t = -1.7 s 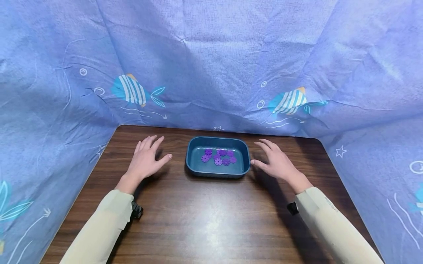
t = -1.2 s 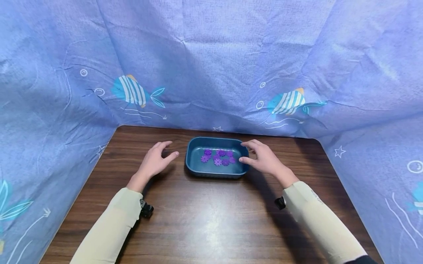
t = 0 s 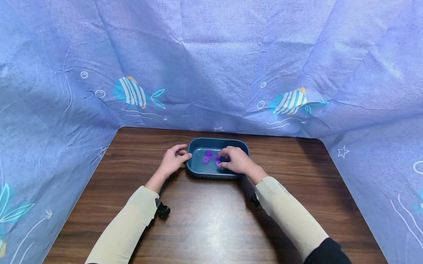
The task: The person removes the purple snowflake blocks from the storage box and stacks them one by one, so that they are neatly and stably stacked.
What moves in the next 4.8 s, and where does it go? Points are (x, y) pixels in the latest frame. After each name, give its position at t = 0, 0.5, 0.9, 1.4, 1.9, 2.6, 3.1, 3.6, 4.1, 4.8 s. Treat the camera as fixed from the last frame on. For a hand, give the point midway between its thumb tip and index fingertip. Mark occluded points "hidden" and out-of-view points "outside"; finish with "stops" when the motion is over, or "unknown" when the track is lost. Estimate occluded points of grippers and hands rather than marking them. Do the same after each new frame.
purple snowflake block: (218, 162) (218, 162) (218, 163) (217, 163) (217, 163) (221, 157) (232, 153) (244, 151) (254, 155) (265, 162)
right hand: (219, 161) (216, 163) (217, 163) (216, 164) (216, 165) (220, 159) (231, 154) (244, 152) (255, 156) (267, 162)

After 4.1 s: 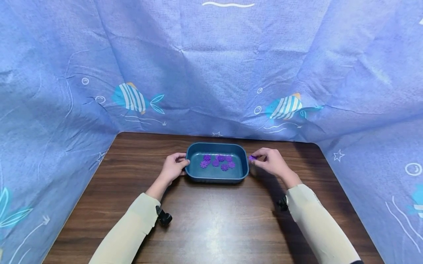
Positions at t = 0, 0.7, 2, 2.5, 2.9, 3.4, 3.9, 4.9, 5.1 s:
purple snowflake block: (252, 158) (262, 165) (265, 168) stops
right hand: (253, 160) (265, 166) (265, 169) (265, 168) (265, 165) (255, 157) (237, 153) (223, 167) (223, 169)

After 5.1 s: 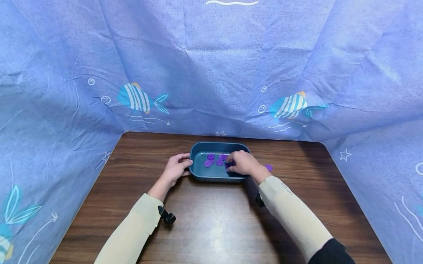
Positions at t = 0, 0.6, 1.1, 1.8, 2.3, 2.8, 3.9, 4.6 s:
purple snowflake block: (229, 166) (228, 167) (228, 167) (227, 164) (228, 162) (234, 159) (253, 159) (266, 163)
right hand: (227, 168) (228, 168) (227, 168) (226, 165) (227, 162) (232, 160) (255, 160) (268, 164)

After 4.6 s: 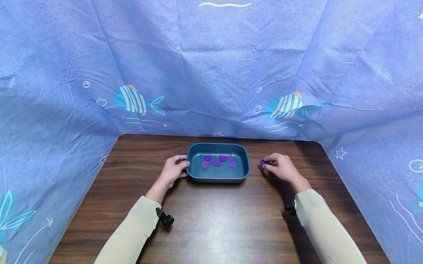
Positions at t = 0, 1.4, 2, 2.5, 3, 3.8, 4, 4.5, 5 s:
right hand: (265, 164) (268, 168) (268, 169) (267, 168) (264, 162) (239, 154) (235, 156) (230, 164) (229, 167)

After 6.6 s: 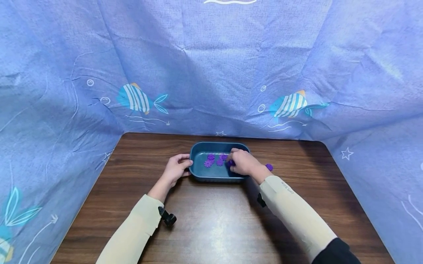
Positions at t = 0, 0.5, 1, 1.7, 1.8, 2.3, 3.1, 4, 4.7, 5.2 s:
purple snowflake block: (232, 164) (233, 159) (238, 156) (252, 156) (255, 157) (265, 161) (268, 166) stops
right hand: (229, 166) (230, 161) (237, 158) (252, 157) (254, 158) (265, 162) (270, 166) (270, 167) (270, 167) (269, 163)

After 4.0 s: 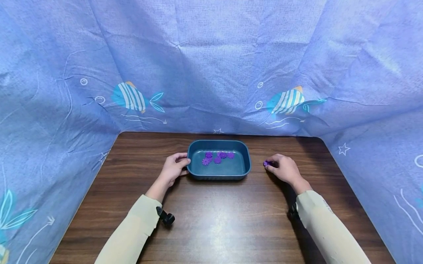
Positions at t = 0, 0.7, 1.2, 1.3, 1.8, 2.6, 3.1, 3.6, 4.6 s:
right hand: (268, 164) (268, 164) (267, 160) (266, 158) (251, 149) (230, 153) (227, 156) stops

